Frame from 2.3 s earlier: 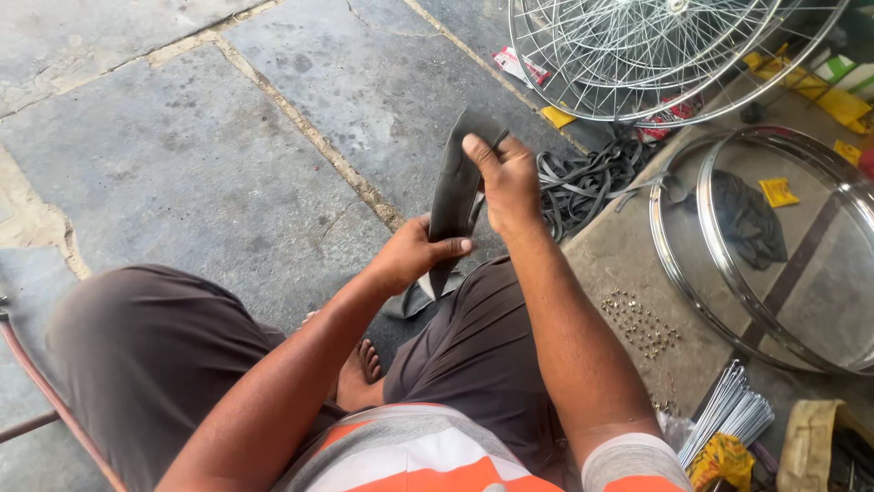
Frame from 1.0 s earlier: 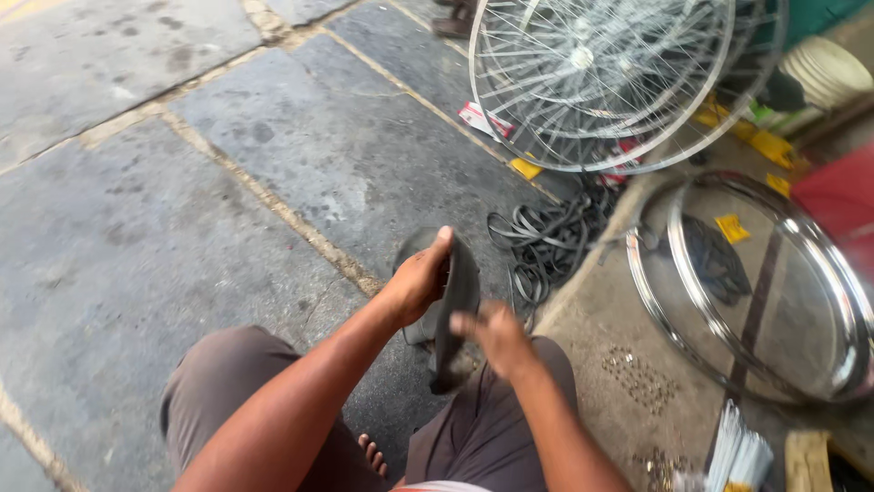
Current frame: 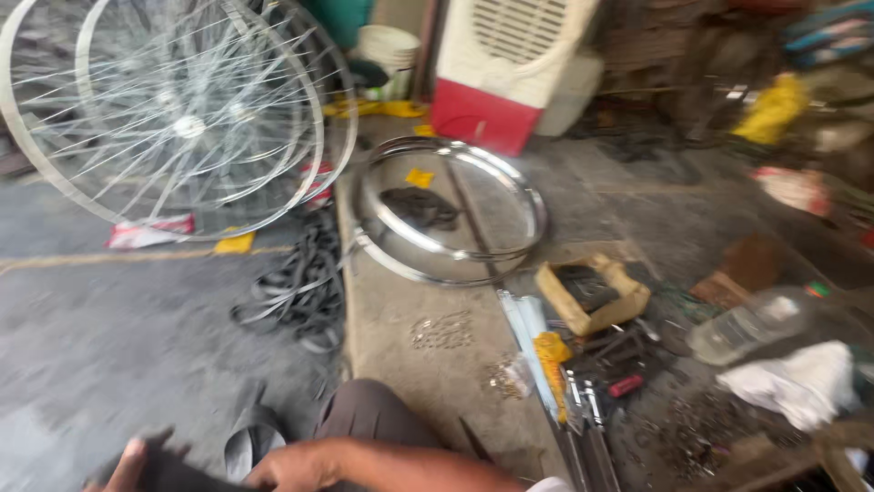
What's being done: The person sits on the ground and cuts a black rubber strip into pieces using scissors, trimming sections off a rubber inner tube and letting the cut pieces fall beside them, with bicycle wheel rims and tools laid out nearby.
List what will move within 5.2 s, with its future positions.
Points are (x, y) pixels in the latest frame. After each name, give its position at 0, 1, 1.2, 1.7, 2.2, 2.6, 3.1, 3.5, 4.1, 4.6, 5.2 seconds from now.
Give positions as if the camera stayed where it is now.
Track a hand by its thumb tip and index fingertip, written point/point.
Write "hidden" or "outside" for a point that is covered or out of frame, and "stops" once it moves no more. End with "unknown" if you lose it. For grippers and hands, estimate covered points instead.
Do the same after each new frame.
black rubber inner tube: (184, 471) (221, 420) (231, 438) (182, 434) (185, 440) (194, 442) (183, 423) (205, 432) (223, 423) stops
brass-handled scissors: (475, 443) (475, 443) (475, 443) (475, 443) (492, 466) (487, 480) outside outside outside outside outside
left hand: (107, 402)/(147, 389) (214, 437)/(214, 432) (224, 442)/(218, 437) (138, 456)/(130, 434) (152, 456)/(154, 435) (168, 458)/(162, 450) (168, 441)/(155, 410) (205, 450)/(197, 412) (221, 443)/(212, 409) (216, 446)/(208, 413) (212, 449)/(198, 410)
right hand: outside (206, 410)/(202, 393) (214, 418)/(226, 411) (493, 489)/(493, 452) outside/(516, 491) outside/(521, 486) outside outside outside outside outside

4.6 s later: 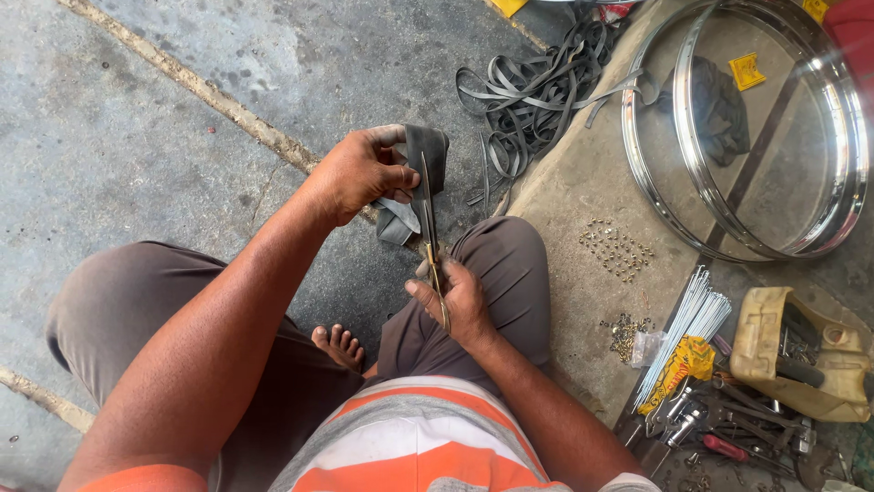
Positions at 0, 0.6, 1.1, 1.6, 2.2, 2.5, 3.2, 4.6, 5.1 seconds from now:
black rubber inner tube: (426, 164) (426, 161) (433, 175) (428, 175) (427, 177) (440, 191) (435, 180) (441, 195) (430, 180)
brass-handled scissors: (432, 251) (431, 257) (432, 254) (429, 257) (430, 258) (433, 260) (435, 271) (436, 266) (430, 259)
left hand: (416, 180)/(423, 147) (413, 179)/(418, 138) (422, 193)/(430, 156) (414, 179)/(422, 154) (415, 177)/(421, 153) (423, 198)/(432, 154) (421, 196)/(433, 155) (422, 201)/(432, 158) (415, 187)/(426, 154)

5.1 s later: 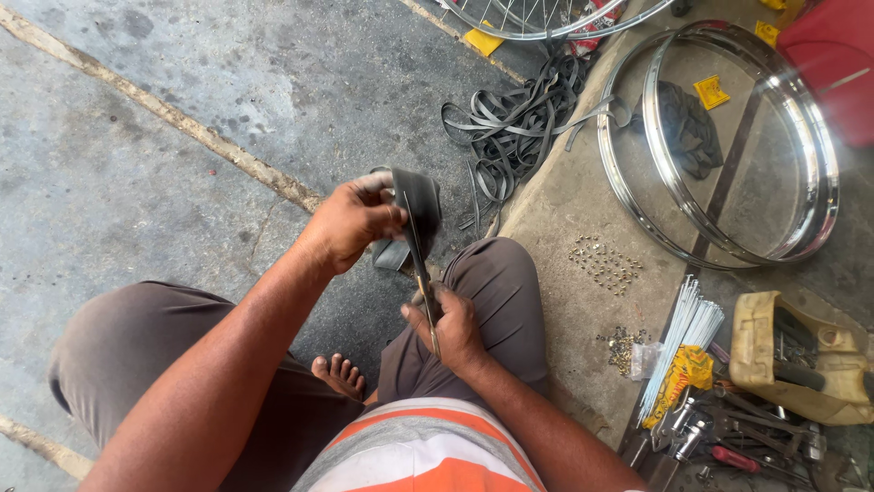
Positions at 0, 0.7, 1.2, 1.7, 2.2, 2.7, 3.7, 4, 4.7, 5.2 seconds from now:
black rubber inner tube: (417, 208) (412, 201) (407, 204) (402, 195) (405, 188) (397, 181) (414, 210) stops
brass-handled scissors: (421, 283) (421, 285) (418, 283) (426, 280) (446, 273) (442, 289) (428, 292) stops
left hand: (402, 215)/(411, 184) (398, 208)/(404, 175) (394, 218)/(411, 182) (395, 216)/(412, 176) (394, 201)/(407, 160) (398, 206)/(403, 156) (401, 208)/(410, 189) (400, 210)/(407, 180) (403, 216)/(410, 189) (405, 231)/(413, 194)
right hand: (403, 308)/(418, 305) (406, 308)/(419, 305) (403, 312)/(417, 303) (408, 304)/(425, 281) (437, 306)/(461, 282) (431, 327)/(448, 317) (408, 319)/(424, 318) stops

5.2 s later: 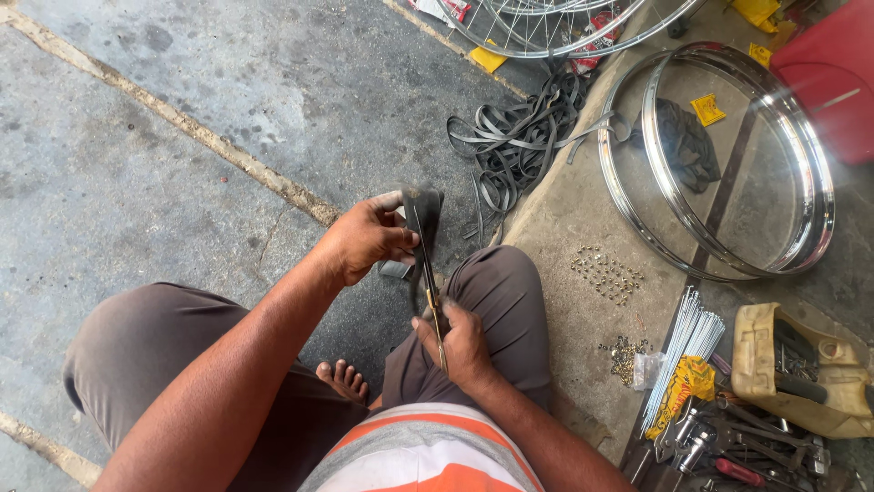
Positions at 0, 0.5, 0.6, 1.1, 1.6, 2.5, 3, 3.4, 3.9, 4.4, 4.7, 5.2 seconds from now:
left hand: (414, 238)/(422, 202) (409, 240)/(411, 204) (413, 240)/(418, 208) (411, 235)/(418, 219) (406, 220)/(413, 210) (412, 242)/(418, 216) (407, 232)/(415, 212) (405, 228)/(413, 212) (411, 240)/(420, 211) (410, 238)/(418, 207) (405, 226)/(413, 203) (411, 234)/(418, 206)

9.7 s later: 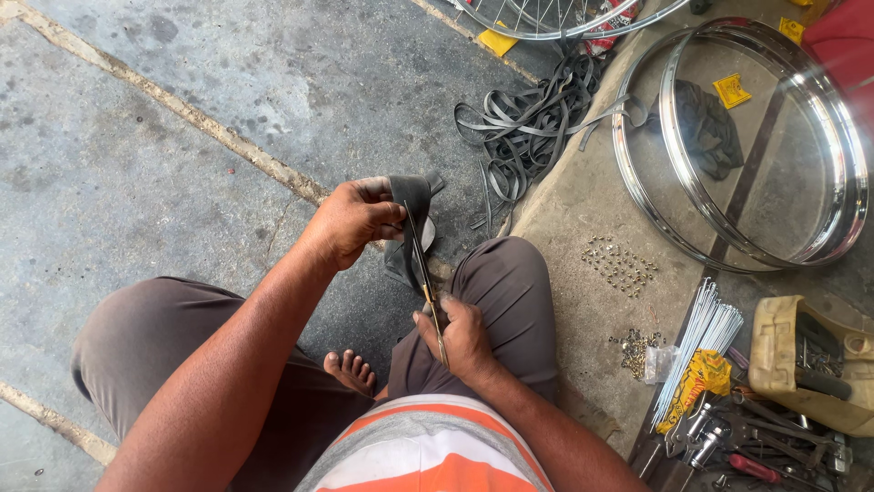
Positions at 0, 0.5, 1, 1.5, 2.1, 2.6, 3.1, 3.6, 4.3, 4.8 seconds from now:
left hand: (401, 207)/(410, 193) (411, 227)/(418, 193) (410, 229)/(418, 197) (400, 210)/(409, 192) (402, 213)/(411, 191) (406, 223)/(414, 193) (409, 226)/(416, 196) (407, 226)/(414, 198) (407, 224)/(415, 199) (404, 212)/(411, 194)

